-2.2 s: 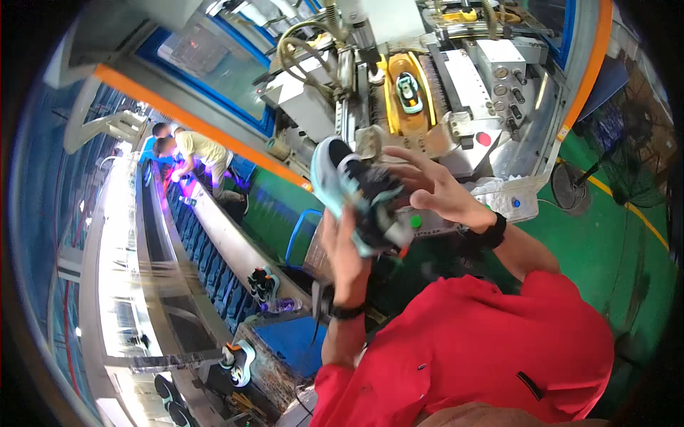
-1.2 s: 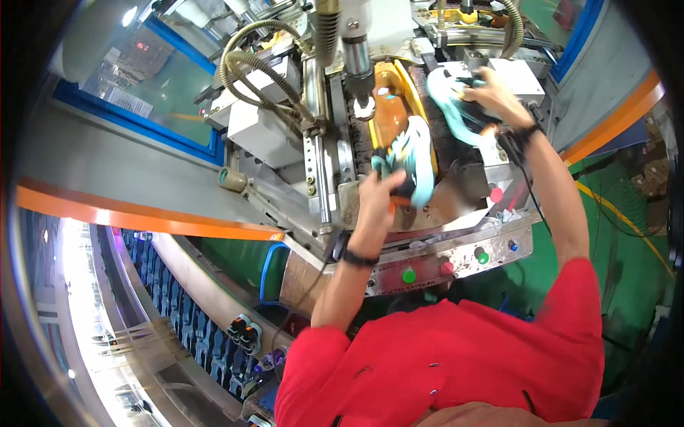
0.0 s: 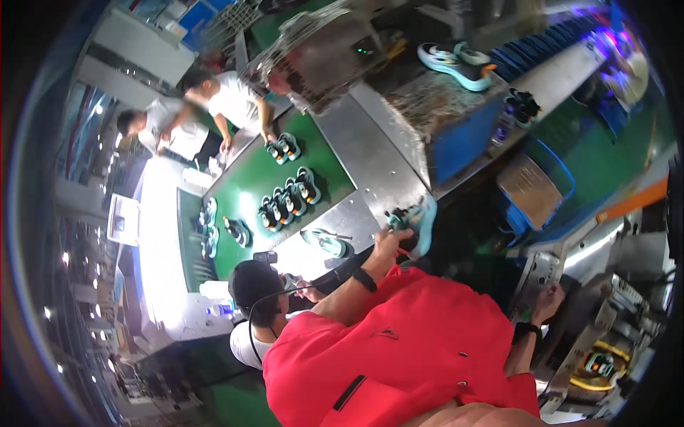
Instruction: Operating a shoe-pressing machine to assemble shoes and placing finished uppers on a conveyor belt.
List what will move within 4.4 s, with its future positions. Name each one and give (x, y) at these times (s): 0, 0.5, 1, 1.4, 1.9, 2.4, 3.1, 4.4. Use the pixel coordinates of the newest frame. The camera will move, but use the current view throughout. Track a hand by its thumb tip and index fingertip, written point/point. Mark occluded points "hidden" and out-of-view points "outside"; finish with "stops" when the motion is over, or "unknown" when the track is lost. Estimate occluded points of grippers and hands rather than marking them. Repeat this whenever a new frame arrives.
black and turquoise sneaker: (415, 225) (317, 176) (312, 177) stops
black and turquoise sneaker: (456, 65) (456, 65) (444, 62) (433, 62) (548, 279) outside outside (585, 378)
black and turquoise sneaker: hidden hidden hidden hidden hidden outside (574, 392) (464, 251)
left hand: (409, 230)/(407, 226) (326, 186)/(315, 187) (331, 181)/(318, 176) (378, 185)/(385, 184) (521, 283)/(529, 271) outside/(556, 423) (577, 390)/(577, 388) (459, 256)/(461, 250)
right hand: (550, 281)/(555, 277) (503, 59)/(504, 45) (469, 74)/(465, 47) (441, 87)/(452, 65) (520, 307)/(546, 301) outside outside (529, 303)/(532, 301)

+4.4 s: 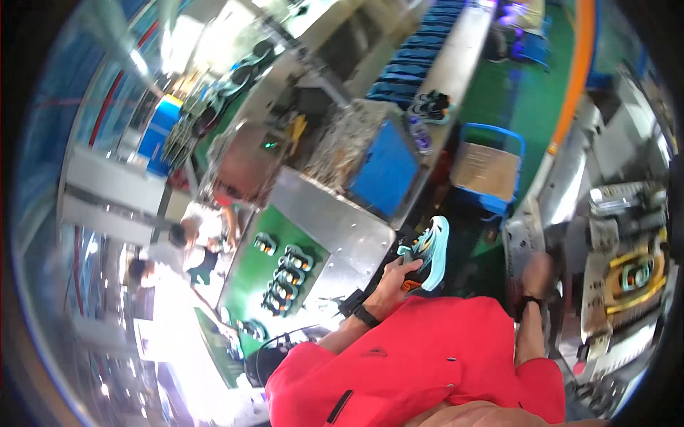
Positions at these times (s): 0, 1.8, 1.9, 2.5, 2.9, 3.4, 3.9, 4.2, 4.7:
black and turquoise sneaker: (426, 254) (299, 264) stops
black and turquoise sneaker: hidden (230, 124) (237, 128) (562, 345) (555, 425) outside (629, 303) (635, 301) (635, 301)
black and turquoise sneaker: hidden hidden hidden hidden hidden (642, 320) (576, 258) (481, 232) (402, 280)
left hand: (419, 260)/(422, 254) (311, 208)/(332, 202) (300, 199)/(325, 192) (547, 338)/(570, 315) (608, 364)/(614, 349) (624, 310)/(626, 299) (533, 257)/(540, 244) (455, 264)/(462, 250) (400, 286)/(405, 283)
right hand: (534, 259)/(535, 255) (263, 101)/(228, 83) (274, 109)/(234, 91) (525, 360)/(573, 357) outside unknown

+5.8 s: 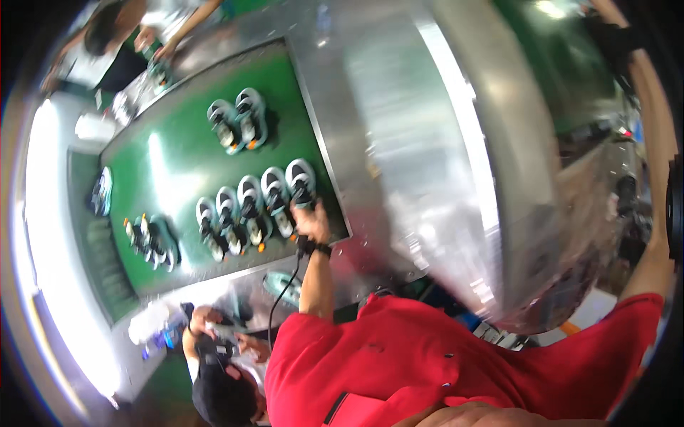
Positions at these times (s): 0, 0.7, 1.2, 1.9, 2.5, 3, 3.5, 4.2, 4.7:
black and turquoise sneaker: (302, 185) (266, 199) stops
black and turquoise sneaker: hidden hidden outside outside (483, 426) outside outside outside hidden
black and turquoise sneaker: hidden hidden outside (476, 424) outside (505, 402) (493, 413) (475, 408) (395, 366)
left hand: (312, 212)/(289, 211) (476, 291)/(482, 277) (508, 420)/(503, 418) (461, 414)/(472, 406) (489, 413)/(490, 405) (496, 379)/(494, 376) (486, 391)/(483, 387) (461, 389)/(460, 383) (379, 344)/(375, 335)

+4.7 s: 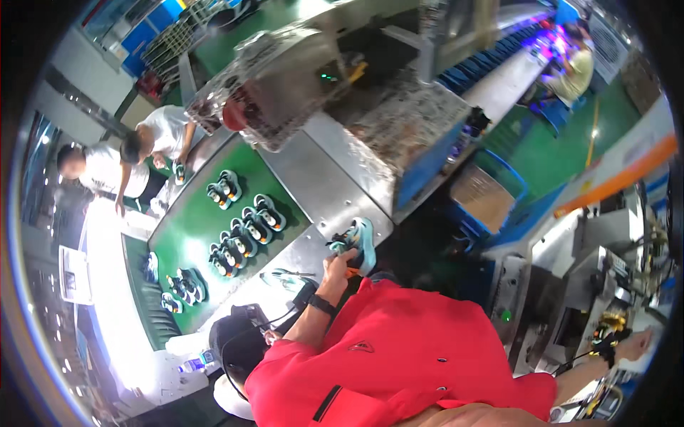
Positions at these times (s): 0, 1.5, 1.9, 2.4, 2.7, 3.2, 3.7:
black and turquoise sneaker: hidden hidden (593, 356) (593, 356) (596, 347) (589, 330) (510, 250)
black and turquoise sneaker: (356, 244) (278, 218) stops
black and turquoise sneaker: hidden (386, 30) (578, 300) outside outside (588, 358) (599, 341)
left hand: (357, 250)/(355, 247) (367, 120)/(412, 138) (562, 275)/(570, 280) (584, 353)/(590, 334) (582, 351)/(591, 338) (573, 319)/(574, 314) (485, 264)/(483, 258)
right hand: (651, 312)/(652, 309) (457, 54)/outside (567, 329)/(606, 322) outside outside (598, 359)/(595, 365) (573, 327)/(578, 324)

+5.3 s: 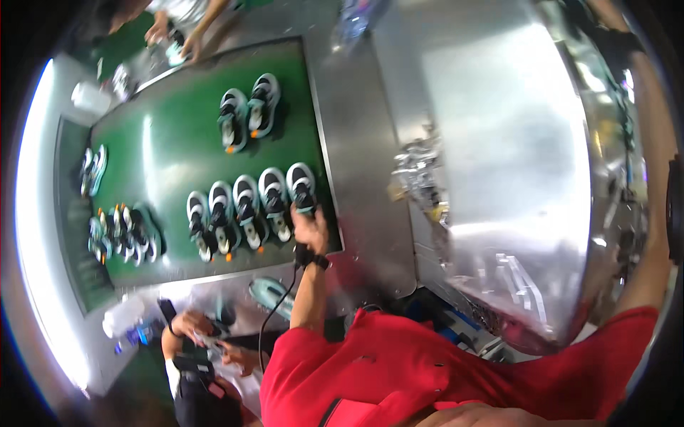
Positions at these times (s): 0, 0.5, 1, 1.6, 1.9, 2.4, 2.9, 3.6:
black and turquoise sneaker: (302, 190) (284, 203) stops
black and turquoise sneaker: hidden hidden hidden outside (456, 421) outside (492, 382) (433, 373)
black and turquoise sneaker: hidden (645, 100) (522, 421) outside outside outside (473, 425) (465, 424)
left hand: (319, 208)/(295, 203) (344, 233)/(328, 214) (523, 409)/(516, 403) outside/(452, 424) (445, 422)/(457, 412) (470, 422)/(468, 420) (477, 373)/(479, 364) (417, 363)/(417, 358)

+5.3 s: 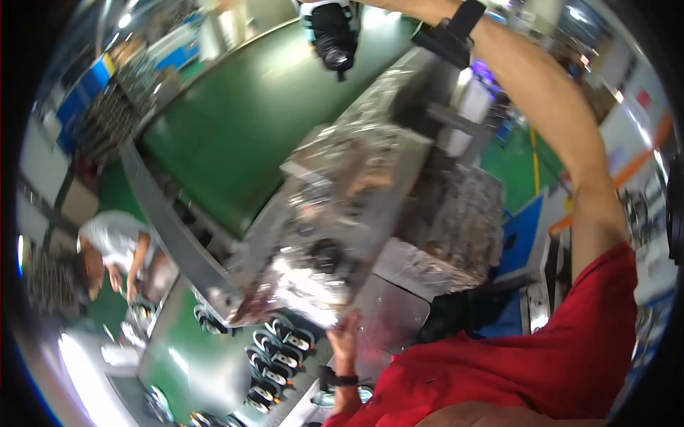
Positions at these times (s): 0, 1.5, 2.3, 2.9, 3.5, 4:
black and turquoise sneaker: hidden (597, 317) (550, 296) (445, 360) (293, 331) (291, 331)
black and turquoise sneaker: (332, 34) (599, 394) (605, 314) (606, 324) hidden hidden
left hand: (350, 320)/(349, 318) (589, 327)/(592, 314) (549, 315)/(543, 306) (447, 368)/(442, 366) (312, 339)/(295, 343) (316, 333)/(296, 341)
right hand: (302, 6)/outside (600, 398)/(602, 401) (599, 317)/(602, 319) (538, 322)/(539, 318) (455, 47)/(448, 38) (354, 30)/(356, 28)

